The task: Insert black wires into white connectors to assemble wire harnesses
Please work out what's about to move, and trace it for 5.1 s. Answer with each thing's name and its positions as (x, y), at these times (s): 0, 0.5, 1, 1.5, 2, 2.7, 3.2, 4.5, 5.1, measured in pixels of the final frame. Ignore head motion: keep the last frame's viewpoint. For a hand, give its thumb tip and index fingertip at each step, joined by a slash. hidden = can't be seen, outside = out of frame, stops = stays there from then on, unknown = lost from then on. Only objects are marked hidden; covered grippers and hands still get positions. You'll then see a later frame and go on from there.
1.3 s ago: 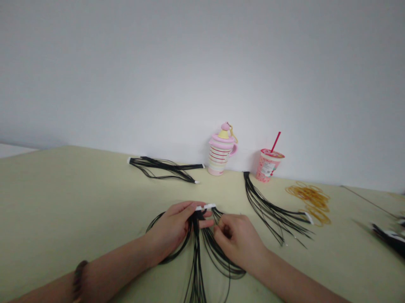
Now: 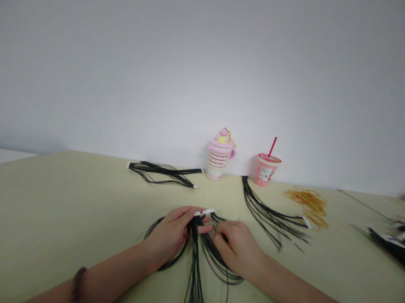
right hand: (217, 234)/(219, 246) (217, 232)/(218, 244) (216, 233)/(217, 244) (216, 232)/(216, 243) (215, 231)/(215, 240) (217, 230)/(215, 239) (213, 223)/(216, 234) (238, 278)/(232, 257) (244, 246)/(243, 240)

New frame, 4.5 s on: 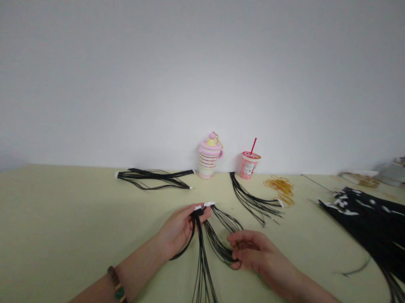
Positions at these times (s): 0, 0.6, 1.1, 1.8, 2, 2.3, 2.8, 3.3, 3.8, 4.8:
right hand: (238, 252)/(232, 239) (239, 229)/(237, 225) (202, 219)/(203, 231) (260, 183)/(255, 185) (285, 162)/(279, 163) (267, 166)/(263, 162) (216, 215)/(216, 225) (216, 215)/(216, 225) (217, 214)/(213, 223) (217, 213)/(213, 221)

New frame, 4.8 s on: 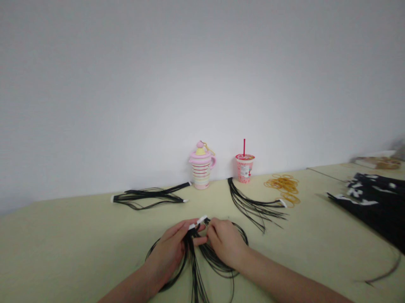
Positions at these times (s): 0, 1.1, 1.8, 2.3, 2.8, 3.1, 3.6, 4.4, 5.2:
black wire harness with white connectors: (192, 233) (193, 234) (190, 231) (190, 229) (186, 225) (188, 224) (188, 232) (187, 227) (186, 233)
left hand: (192, 224)/(200, 221) (195, 224)/(202, 223) (192, 219)/(195, 220) (192, 219)/(197, 215) (187, 216)/(193, 213) (189, 214)/(194, 209) (187, 218)/(193, 217) stops
right hand: (211, 225)/(209, 234) (209, 227)/(209, 236) (226, 224)/(224, 219) (238, 264)/(237, 261) (233, 281)/(230, 270) (237, 281)/(228, 268) (218, 259)/(216, 266) (190, 241)/(196, 253) (196, 243)/(199, 248)

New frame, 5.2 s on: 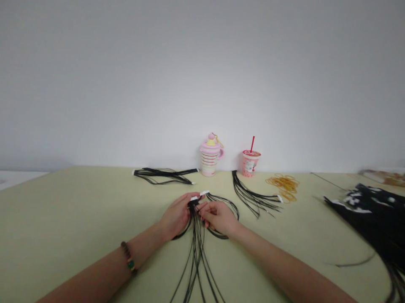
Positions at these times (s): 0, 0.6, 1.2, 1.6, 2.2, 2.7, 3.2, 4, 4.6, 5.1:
right hand: (200, 214)/(202, 218) (245, 169)/(242, 168) (217, 205)/(218, 214) (215, 215)/(220, 223) (216, 215)/(221, 223) (213, 210)/(215, 216) (213, 211)/(213, 218) (212, 209)/(213, 217) (212, 208)/(213, 216) (214, 208)/(214, 214)

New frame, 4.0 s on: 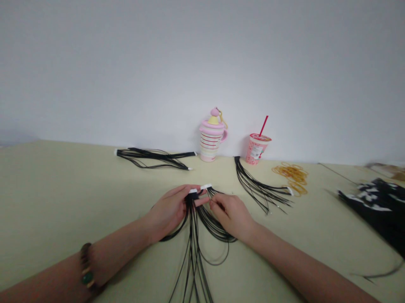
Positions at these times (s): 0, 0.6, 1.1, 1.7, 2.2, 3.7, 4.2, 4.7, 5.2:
left hand: (194, 188)/(200, 188) (193, 188)/(201, 189) (196, 189)/(204, 191) (198, 191)/(206, 194) (192, 186)/(197, 183) (192, 185)/(197, 184) (194, 186)/(199, 186) stops
right hand: (213, 203)/(214, 212) (213, 202)/(214, 211) (215, 202)/(214, 208) (227, 191)/(224, 191) (212, 221)/(213, 214) (292, 136)/(288, 135) (215, 201)/(218, 208) (216, 204)/(217, 212) (217, 203)/(217, 211)

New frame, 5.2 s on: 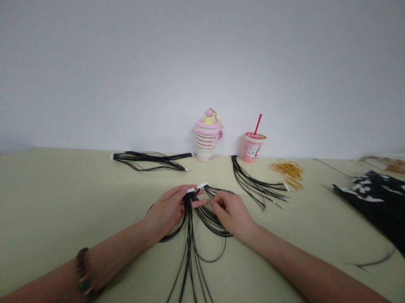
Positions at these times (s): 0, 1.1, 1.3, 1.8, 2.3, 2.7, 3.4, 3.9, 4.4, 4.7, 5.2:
left hand: (191, 188)/(197, 188) (195, 193)/(203, 194) (194, 191)/(201, 192) (194, 191)/(201, 193) (187, 186)/(192, 184) (193, 190)/(202, 185) (194, 190)/(202, 185) (194, 190)/(202, 185) (189, 189)/(195, 190) (189, 189)/(195, 190) (191, 190)/(198, 189)
right hand: (214, 202)/(214, 210) (213, 201)/(212, 208) (209, 203)/(210, 206) (216, 200)/(218, 199) (214, 214)/(207, 206) (194, 214)/(196, 229) (197, 209)/(201, 227) (198, 215)/(198, 222) (256, 157)/(250, 156) (283, 134)/(279, 134) (210, 205)/(213, 216)

